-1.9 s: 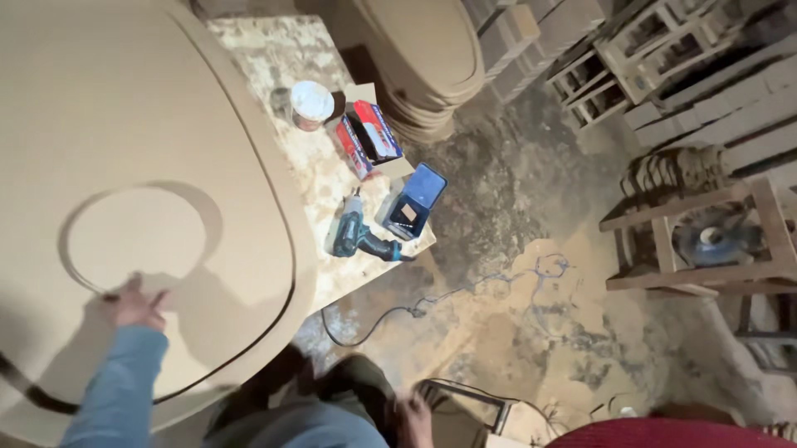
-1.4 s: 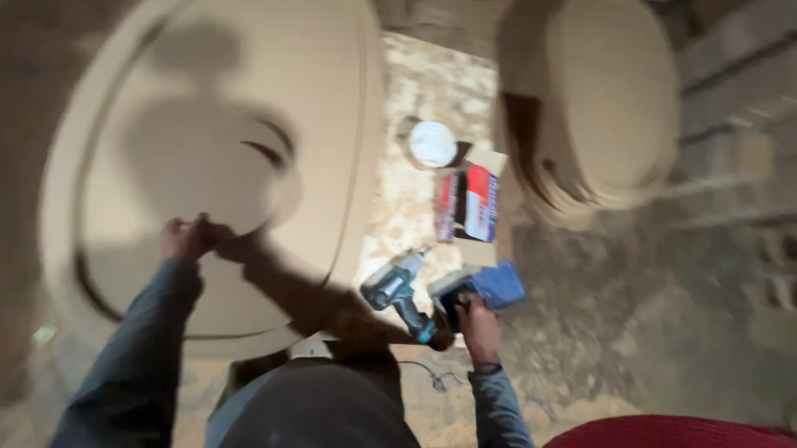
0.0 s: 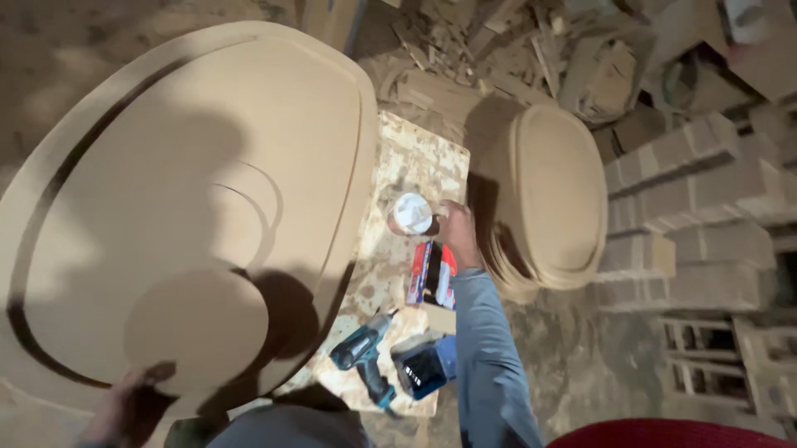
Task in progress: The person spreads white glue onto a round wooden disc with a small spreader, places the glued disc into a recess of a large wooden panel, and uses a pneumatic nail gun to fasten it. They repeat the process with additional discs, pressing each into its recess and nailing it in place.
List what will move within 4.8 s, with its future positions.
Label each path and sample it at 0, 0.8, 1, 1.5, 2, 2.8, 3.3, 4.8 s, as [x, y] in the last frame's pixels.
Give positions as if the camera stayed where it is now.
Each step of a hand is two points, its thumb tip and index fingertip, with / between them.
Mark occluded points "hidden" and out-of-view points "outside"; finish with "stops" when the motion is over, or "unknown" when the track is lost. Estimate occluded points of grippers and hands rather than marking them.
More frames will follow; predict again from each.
round wooden disc: [196, 331] [267, 323] [279, 317] [276, 325] [304, 303] [222, 314] [158, 345] [134, 383]
flat glue spreader stick: [431, 213] [429, 213] [416, 216] [416, 221] [420, 231] [294, 337] [191, 365] [133, 342]
left hand: [153, 366]/[168, 355] [229, 365]/[229, 348] [237, 350]/[241, 336] [215, 344]/[230, 333] [233, 312]/[261, 305] [166, 297]/[209, 303] [134, 312]/[166, 296] [79, 330]/[122, 317]
right hand: [441, 219]/[442, 203] [452, 217]/[446, 209] [429, 226]/[420, 215] [427, 224]/[425, 218] [432, 238]/[426, 233] [348, 357]/[314, 342] [222, 377]/[210, 364] [236, 344]/[180, 355]

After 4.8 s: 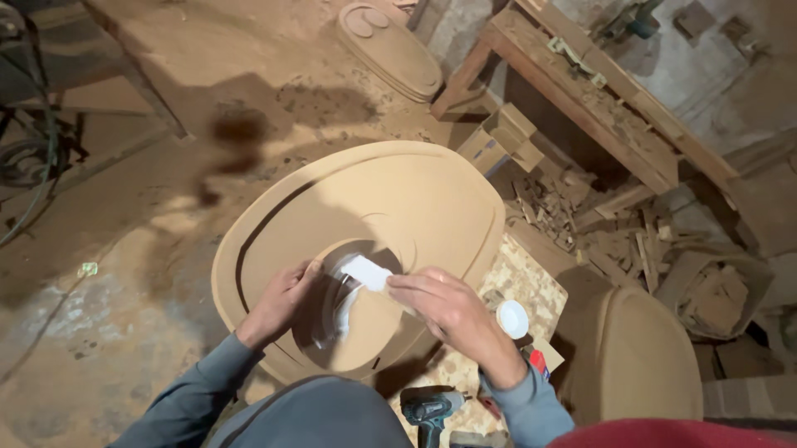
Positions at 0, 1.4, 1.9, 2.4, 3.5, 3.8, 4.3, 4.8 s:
round wooden disc: [347, 305] [353, 296] [318, 319] [346, 314] [360, 284] [368, 290] [358, 275] [377, 264]
flat glue spreader stick: [371, 275] [518, 316] [511, 318] [512, 336] [428, 325] [424, 294] [369, 336] [403, 318]
left hand: [314, 265]/[323, 275] [302, 285]/[313, 316] [272, 327]/[284, 325] [301, 314]/[314, 323] [304, 259]/[309, 278] [310, 259]/[310, 279] [303, 253]/[312, 277] [333, 275]/[338, 285]
right hand: [422, 308]/[398, 293] [531, 327]/[527, 331] [513, 322]/[510, 319] [522, 338]/[519, 336] [461, 349]/[458, 340] [442, 317]/[438, 306] [392, 363]/[392, 351] [407, 349]/[411, 334]

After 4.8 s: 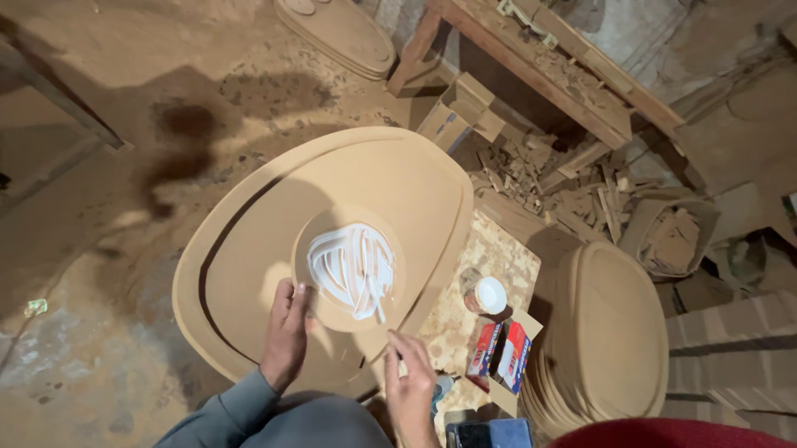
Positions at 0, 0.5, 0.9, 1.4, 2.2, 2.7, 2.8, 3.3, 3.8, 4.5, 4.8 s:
round wooden disc: [349, 269] [359, 281] [349, 303] [324, 275] [358, 273] [341, 262] [336, 263] [344, 278] [341, 272] [333, 281] [312, 288]
flat glue spreader stick: [382, 320] [381, 270] [368, 258] [387, 297] [397, 265] [292, 301] [287, 316] [378, 262] [362, 265] [425, 302] [520, 311]
left hand: [304, 288]/[311, 296] [317, 302]/[323, 303] [296, 302]/[306, 306] [258, 286]/[271, 290] [313, 305]/[320, 293] [296, 296]/[303, 285] [288, 293]/[298, 282] [287, 295]/[294, 292] [287, 294]/[294, 294] [264, 289]/[271, 302] [257, 305]/[264, 321]
right hand: [391, 350]/[393, 335] [412, 313]/[411, 296] [421, 297]/[401, 273] [422, 345]/[409, 315] [405, 274]/[405, 254] [351, 342]/[328, 314] [354, 359]/[327, 329] [421, 298]/[406, 277] [404, 300]/[385, 278] [447, 341]/[427, 318] [509, 338]/[506, 333]

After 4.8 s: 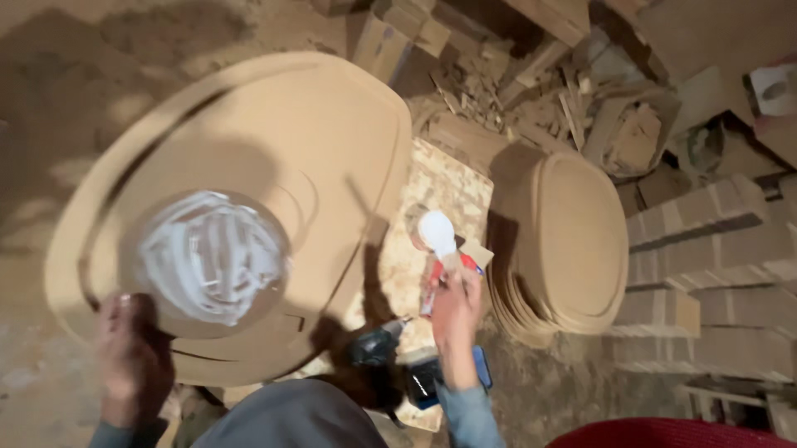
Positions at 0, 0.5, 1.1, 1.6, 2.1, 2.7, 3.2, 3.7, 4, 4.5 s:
round wooden disc: [207, 264] [74, 336] [88, 316] outside outside outside outside [6, 227] [58, 230] [176, 231]
flat glue spreader stick: [446, 250] [432, 239] stops
small wooden spacer block: [293, 322] [288, 315] [283, 307] [241, 282] [260, 245] [106, 284] [107, 276] [94, 270] [86, 265] [70, 257]
small wooden spacer block: hidden hidden hidden hidden hidden hidden hidden [137, 291] [142, 282] [197, 293]
left hand: [134, 297]/[151, 313] [12, 428]/[33, 432] outside/[10, 369] outside outside outside outside outside outside/[25, 183] [136, 198]/[147, 193]
right hand: [448, 275]/[446, 271] [434, 246]/[436, 245] [284, 325]/[286, 307] [252, 291]/[257, 282] [258, 254]/[259, 252] [118, 298]/[131, 293] [113, 291]/[127, 284] [130, 300]/[155, 278] [140, 281]/[147, 256] [210, 272]/[218, 278]

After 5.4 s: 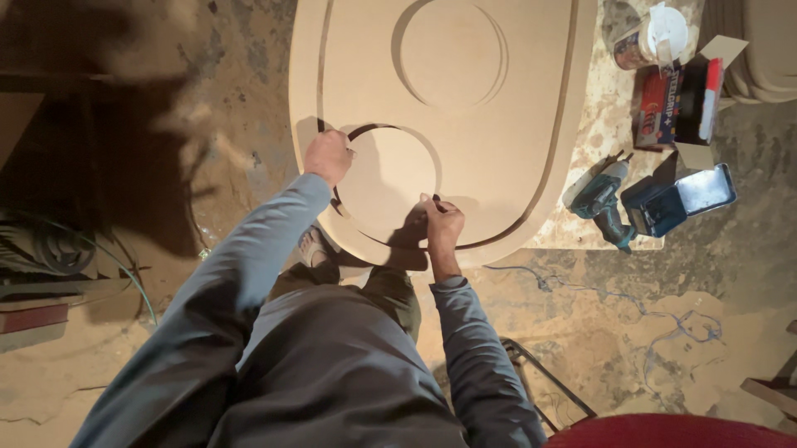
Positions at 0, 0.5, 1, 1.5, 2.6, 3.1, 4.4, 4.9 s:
right hand: [425, 194]/[424, 205] [422, 196]/[424, 206] [421, 198]/[426, 207] [419, 197]/[425, 205] [430, 326]/[432, 331] [492, 391]/[492, 393] [213, 264]/[221, 259] [346, 264]/[329, 249]

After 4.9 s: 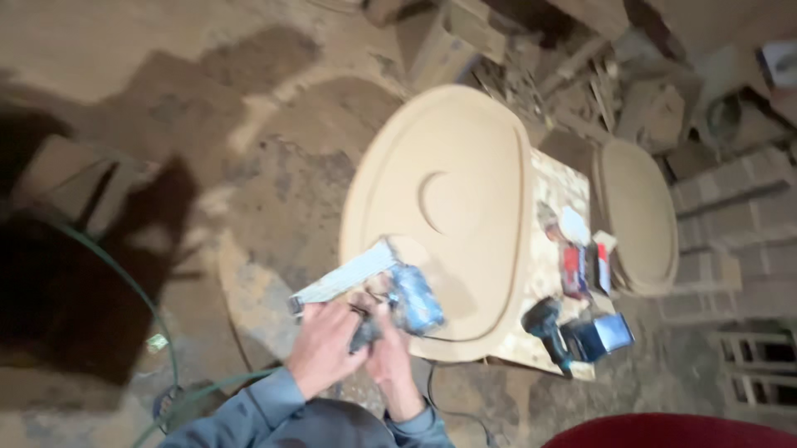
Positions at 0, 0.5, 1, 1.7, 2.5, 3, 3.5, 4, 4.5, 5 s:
pneumatic nail gun: [380, 289] [497, 346] [444, 333] [452, 307] [442, 278] [430, 266] [419, 267] [405, 278] [404, 305] [411, 311]
left hand: [364, 351]/[356, 322] [397, 256]/[397, 230] [385, 276]/[395, 247] [385, 279]/[396, 250] [378, 261]/[385, 249] [372, 260]/[381, 248] [370, 263]/[377, 250] [364, 272]/[371, 261] [365, 272]/[373, 256] [359, 297]/[370, 284]
right hand: [383, 311]/[367, 301] [494, 344]/[488, 335] [431, 337]/[435, 336] [442, 310]/[446, 300] [433, 284]/[433, 285] [423, 271]/[421, 270] [414, 276]/[410, 266] [397, 288]/[393, 280] [399, 317]/[397, 312] [404, 326]/[407, 322]

